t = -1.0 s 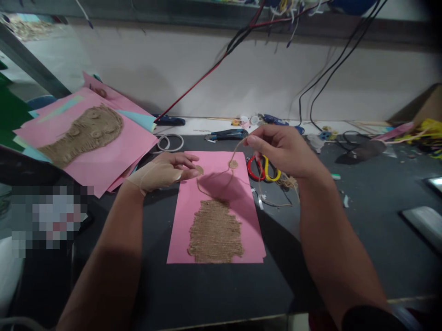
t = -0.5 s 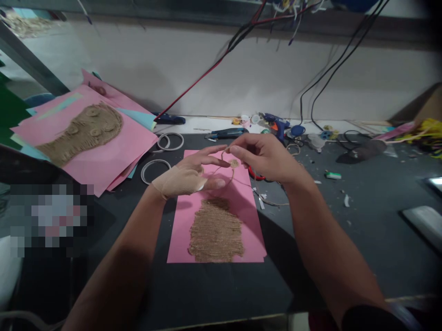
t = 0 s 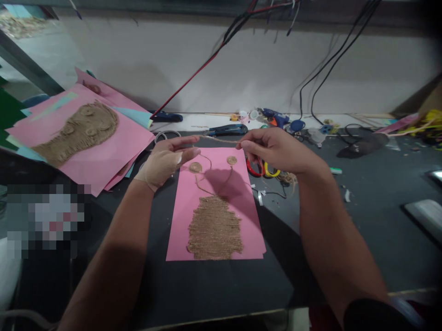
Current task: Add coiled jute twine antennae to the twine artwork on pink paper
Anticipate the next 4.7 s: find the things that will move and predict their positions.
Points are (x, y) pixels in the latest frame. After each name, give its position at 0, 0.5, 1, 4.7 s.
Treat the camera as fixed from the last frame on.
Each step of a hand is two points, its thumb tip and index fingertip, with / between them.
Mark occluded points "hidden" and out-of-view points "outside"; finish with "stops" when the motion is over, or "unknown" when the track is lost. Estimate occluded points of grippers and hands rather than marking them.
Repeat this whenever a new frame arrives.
loose jute twine strand: (222, 141) (205, 150) (205, 144) (200, 173)
left hand: (203, 150)/(199, 140) (188, 164)/(183, 159) (186, 169)/(182, 165) (191, 186)/(190, 180)
right hand: (239, 146)/(239, 152) (222, 153)/(219, 155) (221, 154)/(219, 154) (211, 171)/(202, 168)

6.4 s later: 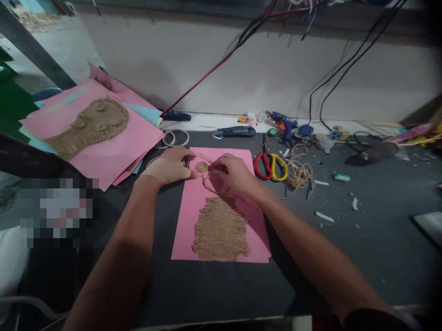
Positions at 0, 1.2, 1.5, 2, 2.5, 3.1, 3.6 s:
right hand: (215, 170)/(210, 170) (216, 166)/(210, 165) (218, 170)/(211, 166) (211, 172)/(208, 165) (208, 174)/(210, 169) stops

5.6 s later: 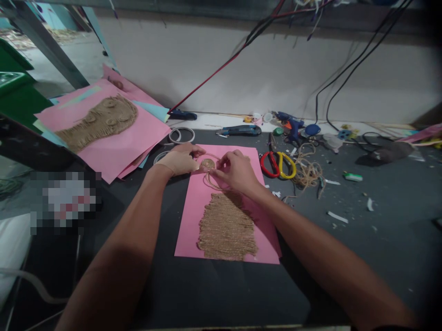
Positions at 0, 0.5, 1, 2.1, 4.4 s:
right hand: (210, 170)/(219, 167) (208, 171)/(220, 168) (208, 173)/(221, 167) (220, 170)/(219, 163) (213, 188)/(209, 193)

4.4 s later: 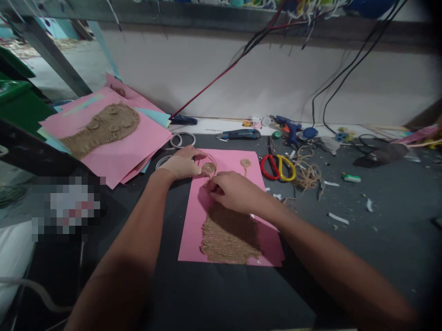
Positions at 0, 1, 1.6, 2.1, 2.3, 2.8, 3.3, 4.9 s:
left hand: (208, 175)/(207, 163) (205, 175)/(209, 158) (202, 173)/(208, 158) (204, 173)/(207, 157) (202, 172)/(208, 158) (201, 171)/(208, 158) (207, 173)/(208, 157) (209, 175)/(208, 152)
right hand: (216, 191)/(211, 197) (220, 172)/(218, 169) (215, 174)/(219, 169) (215, 176)/(218, 170) (214, 176)/(218, 170) (215, 175)/(219, 171) (215, 174)/(220, 171) (216, 174)/(219, 168)

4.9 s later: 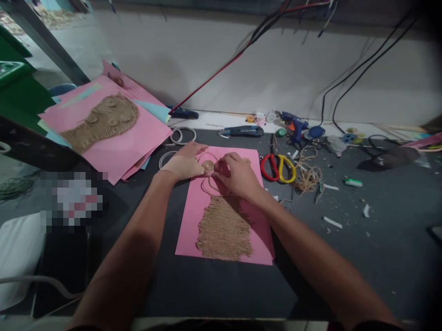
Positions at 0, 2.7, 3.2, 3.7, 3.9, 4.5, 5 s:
loose jute twine strand: (213, 171) (214, 174) (214, 174) (211, 178) (211, 175) (214, 172) (227, 172)
left hand: (208, 174)/(208, 149) (209, 171)/(210, 151) (210, 172)/(211, 152) (211, 173)/(211, 154) (207, 170)/(210, 151) (210, 168)/(211, 154) (223, 173)/(226, 170)
right hand: (215, 173)/(218, 166) (266, 290)/(222, 271) unknown

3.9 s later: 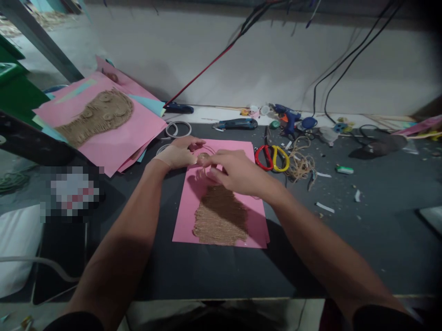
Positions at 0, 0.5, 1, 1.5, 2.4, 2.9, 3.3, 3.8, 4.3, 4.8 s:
loose jute twine strand: (207, 167) (209, 163) (221, 161) (227, 150) (226, 165) (226, 164) (225, 159) (219, 161) stops
red and yellow scissors: (271, 155) (271, 155) (271, 155) (269, 155) (267, 155) (278, 139) (296, 112) (253, 197) (246, 189) (244, 188)
left hand: (202, 162)/(205, 144) (205, 159)/(206, 147) (217, 163)/(220, 161) (221, 160)/(223, 157) (217, 155)/(217, 157) stops
right hand: (213, 168)/(202, 171) (205, 175)/(203, 178) (228, 161)/(227, 153) (234, 151)/(233, 149) (266, 158)/(274, 156) unknown

